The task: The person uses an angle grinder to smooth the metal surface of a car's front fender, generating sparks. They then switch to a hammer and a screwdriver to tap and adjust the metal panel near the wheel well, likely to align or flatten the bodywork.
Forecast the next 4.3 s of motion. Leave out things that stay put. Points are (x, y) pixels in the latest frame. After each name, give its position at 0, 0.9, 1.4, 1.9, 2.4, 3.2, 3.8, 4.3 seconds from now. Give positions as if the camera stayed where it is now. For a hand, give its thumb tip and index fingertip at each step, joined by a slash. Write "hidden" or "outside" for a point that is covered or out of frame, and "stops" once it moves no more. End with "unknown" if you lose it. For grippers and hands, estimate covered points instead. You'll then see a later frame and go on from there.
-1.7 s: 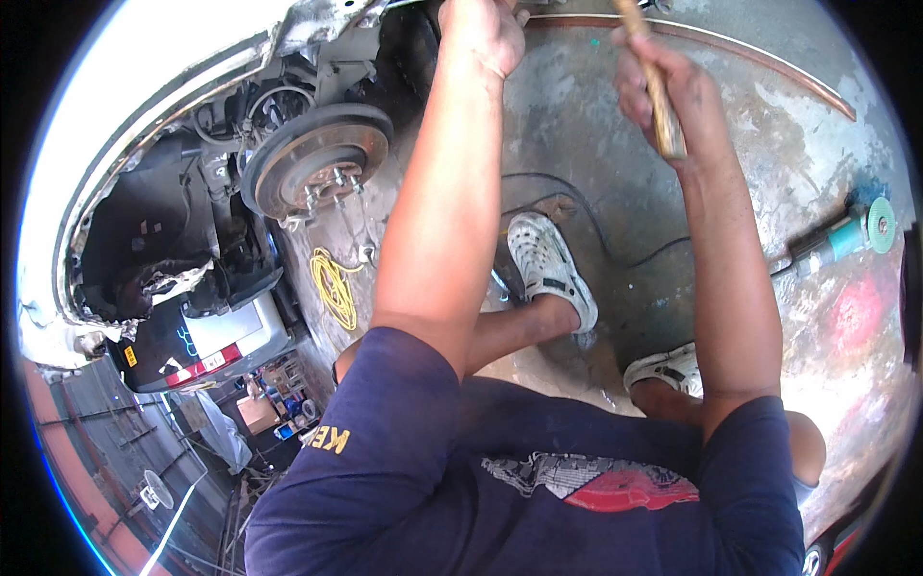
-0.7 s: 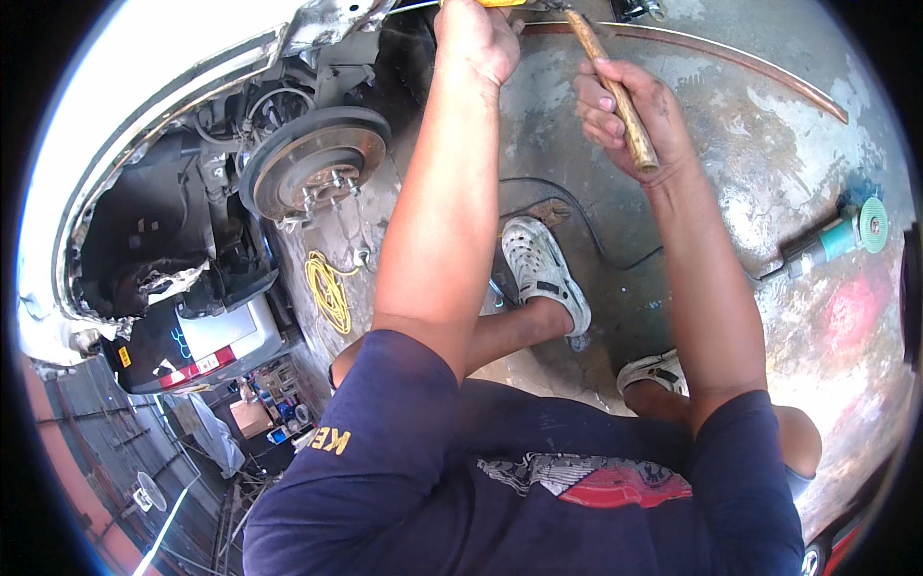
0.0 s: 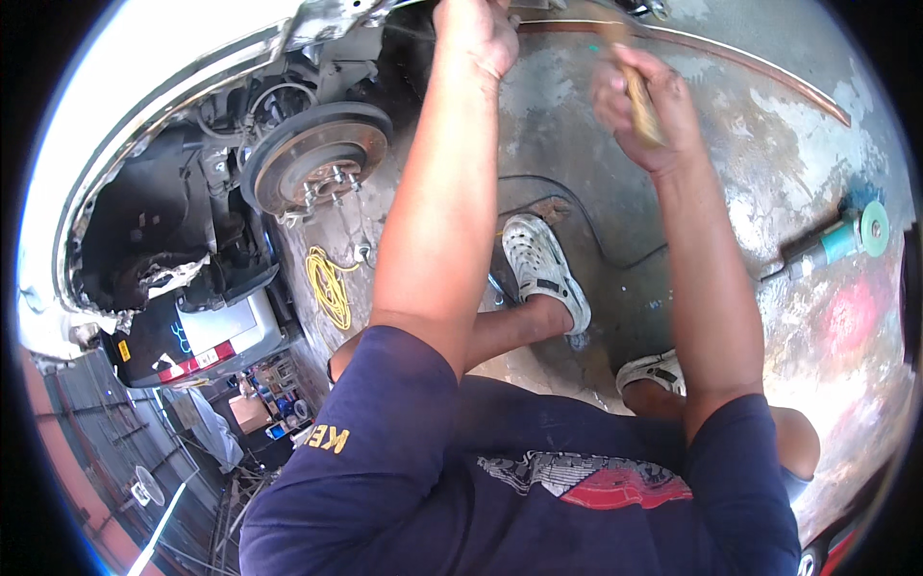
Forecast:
wooden-handled hammer: (627, 65) (634, 51) (592, 46) (601, 53) (625, 131) (627, 129) (687, 185) (657, 206)
yellow-handled screwdriver: hidden outside outside outside (422, 78) (339, 127) (359, 87) (311, 137)
left hand: outside outside outside outside (448, 53)/(453, 78) (355, 128)/(349, 142) (368, 81)/(379, 82) (310, 148)/(326, 134)
right hand: (613, 46)/(602, 61) (634, 26)/(629, 45) (589, 33)/(571, 52) (610, 68)/(607, 85) (646, 135)/(645, 133) (629, 147)/(628, 159) (693, 207)/(690, 210) (660, 237)/(670, 241)

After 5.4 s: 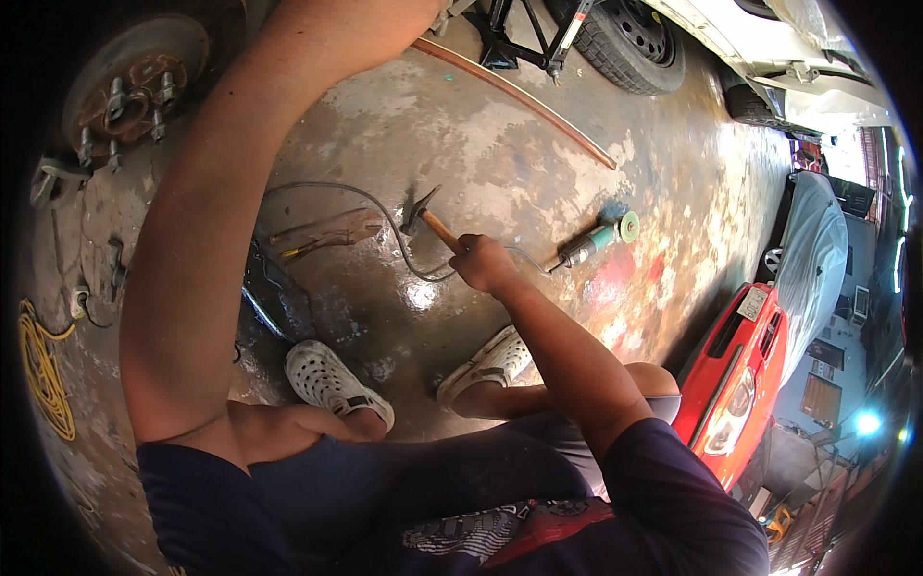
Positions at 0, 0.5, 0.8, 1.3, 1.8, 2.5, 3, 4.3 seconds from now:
wooden-handled hammer: (447, 238) (451, 240) (452, 239) (467, 247) (464, 315) (459, 319) (461, 317) (651, 264)
left hand: outside outside outside (496, 2)/(450, 11) outside outside outside outside
right hand: (456, 260)/(459, 251) (459, 261)/(463, 252) (460, 262)/(462, 253) (495, 285)/(496, 257) (518, 340)/(499, 305) (508, 347)/(491, 316) (511, 347)/(494, 318) (671, 332)/(661, 282)

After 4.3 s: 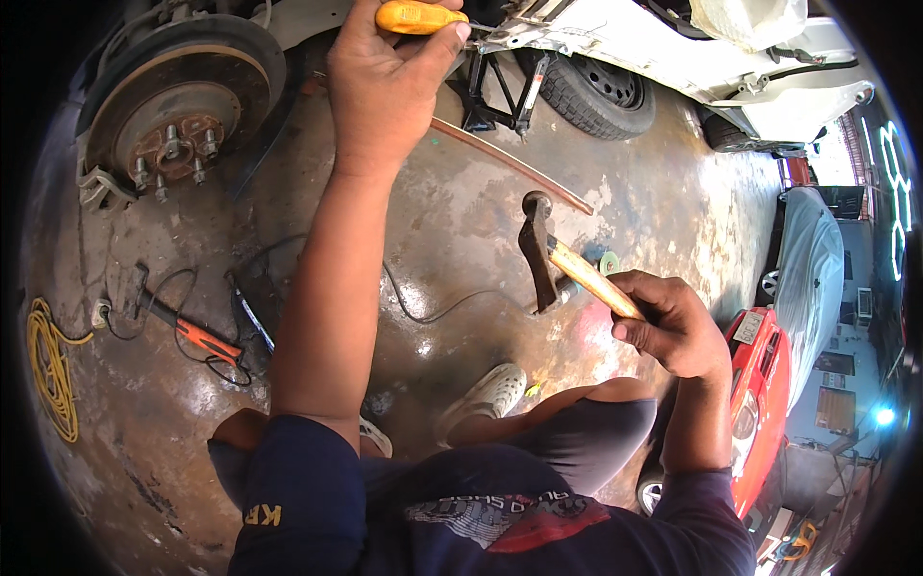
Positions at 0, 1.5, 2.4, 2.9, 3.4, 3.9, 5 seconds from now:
wooden-handled hammer: (588, 279) (440, 254) (445, 278) (401, 264) (392, 256) (393, 254) (342, 244)
yellow-handled screwdriver: (447, 20) (449, 133) (435, 90) (387, 53) (388, 56) (386, 55) (395, 72)
left hand: (458, 26)/outside (442, 152)/(468, 156) (408, 146)/(435, 111) (392, 70)/(407, 34) (391, 76)/(414, 34) (392, 79)/(405, 35) (406, 83)/(419, 65)
right hand: (613, 334)/(601, 294) (454, 281)/(452, 279) (457, 303)/(451, 303) (415, 293)/(411, 291) (407, 290)/(402, 286) (409, 290)/(403, 286) (386, 290)/(366, 288)

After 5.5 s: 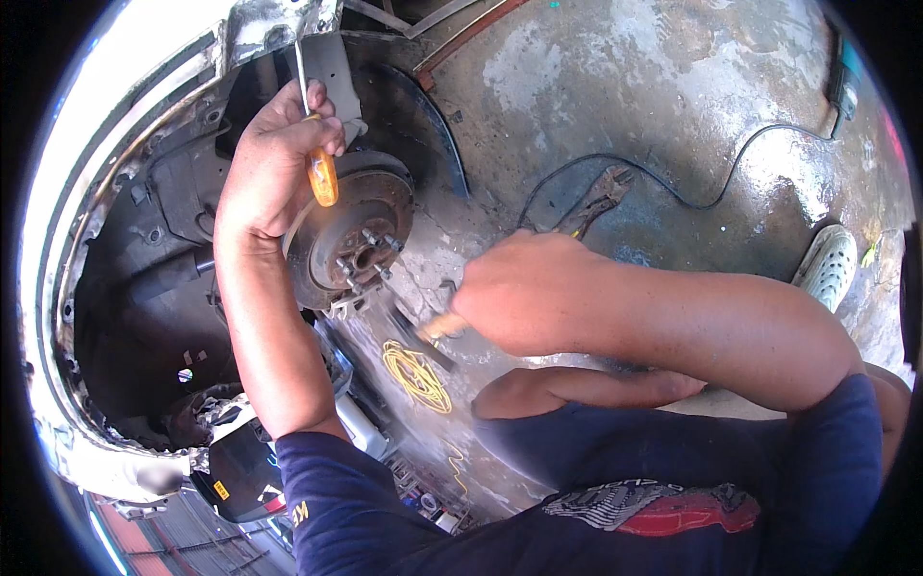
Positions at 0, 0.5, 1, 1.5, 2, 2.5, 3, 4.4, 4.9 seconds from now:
wooden-handled hammer: (450, 324) (388, 266) (401, 288) (399, 311) (354, 274) (356, 219) (372, 274) (518, 329) (574, 267)
yellow-handled screwdriver: (314, 132) (310, 133) (304, 130) (297, 123) (303, 116) (300, 111) (297, 117) (303, 126) (319, 119)
left hand: (336, 127)/(328, 104) (331, 128)/(327, 101) (326, 131)/(319, 107) (321, 125)/(320, 104) (331, 118)/(324, 104) (325, 111)/(324, 98) (318, 109)/(330, 94) (298, 105)/(320, 112) (333, 84)/(346, 103)
right hand: (502, 311)/(495, 305) (462, 298)/(450, 278) (451, 291)/(449, 280) (445, 337)/(434, 326) (426, 295)/(409, 282) (434, 266)/(424, 254) (447, 288)/(447, 281) (582, 335)/(576, 330) (617, 282)/(616, 267)

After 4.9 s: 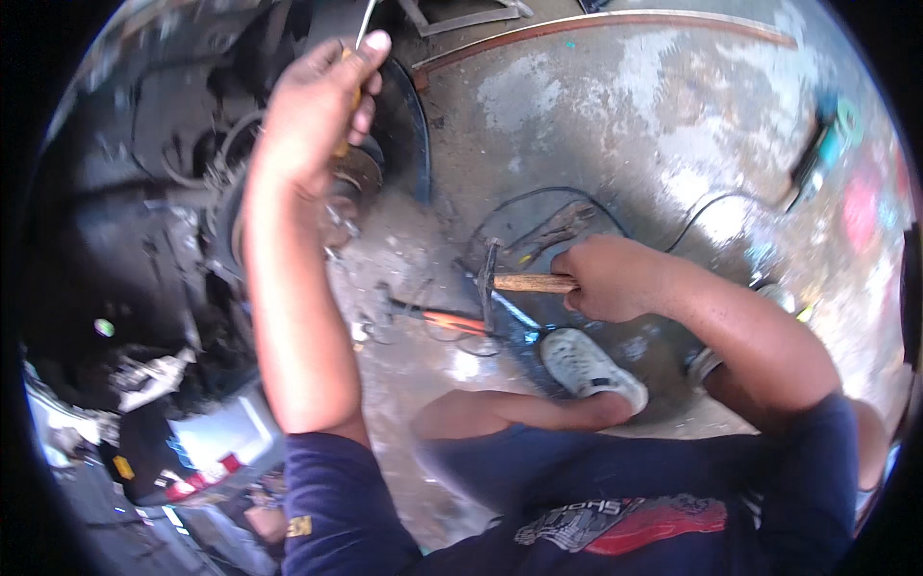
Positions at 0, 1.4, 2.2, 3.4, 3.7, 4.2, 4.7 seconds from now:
wooden-handled hammer: (537, 284) (650, 294) (650, 299) (659, 294) (659, 299) (707, 303) (675, 297)
yellow-handled screwdriver: (353, 69) hidden hidden hidden hidden hidden (434, 14)
left hand: (387, 41)/(383, 65) (354, 69)/(371, 60) (361, 40)/(351, 29) (353, 43)/(377, 46) (389, 32)/(414, 19) (371, 32)/(391, 20) (437, 10)/outside
right hand: (577, 303)/(576, 290) (673, 325)/(674, 298) (672, 326)/(679, 301) (678, 326)/(685, 302) (681, 332)/(685, 304) (722, 339)/(724, 315) (691, 338)/(698, 314)

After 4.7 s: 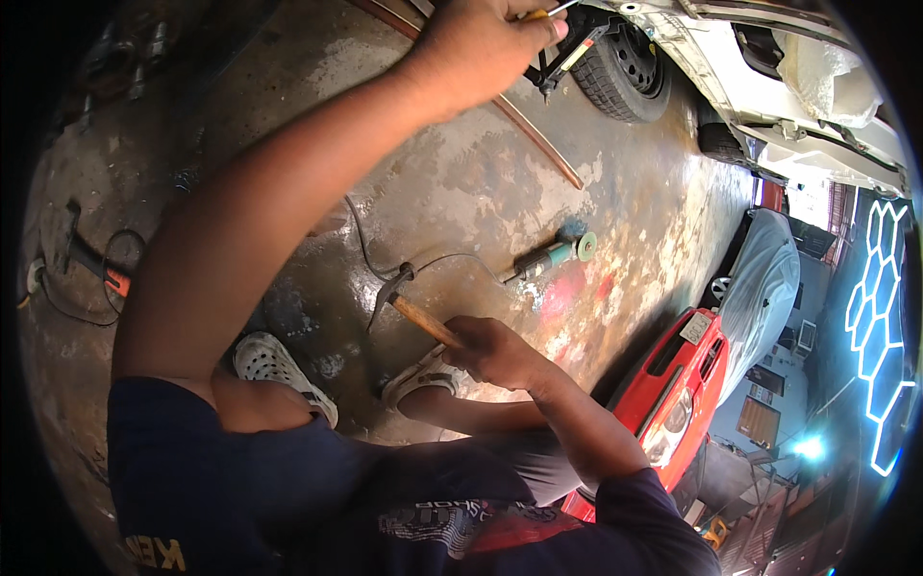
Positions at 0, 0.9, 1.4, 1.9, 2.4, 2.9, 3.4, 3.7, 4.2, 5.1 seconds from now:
wooden-handled hammer: (428, 324) (437, 317) (431, 316) (504, 306) (535, 278) (504, 285) (709, 292) (802, 405) (762, 382) (753, 334)
yellow-handled screwdriver: (539, 14) hidden hidden (672, 67) (636, 84) (588, 65) (607, 50) (636, 47) (634, 44) (614, 74)
left hand: (556, 24)/(558, 27) (501, 17)/(492, 10) (554, 32)/(548, 16) (679, 104)/(685, 79) (628, 104)/(656, 94) (584, 87)/(612, 69) (608, 71)/(621, 56) (623, 68)/(639, 51) (630, 62)/(642, 48) (631, 81)/(630, 64)
right hand: (447, 361)/(446, 342) (452, 354)/(454, 335) (449, 352)/(450, 332) (499, 328)/(497, 315) (539, 319)/(535, 300) (514, 330)/(516, 322) (671, 331)/(679, 295) (751, 327)/(766, 293) (728, 319)/(759, 304) (743, 336)/(747, 313)

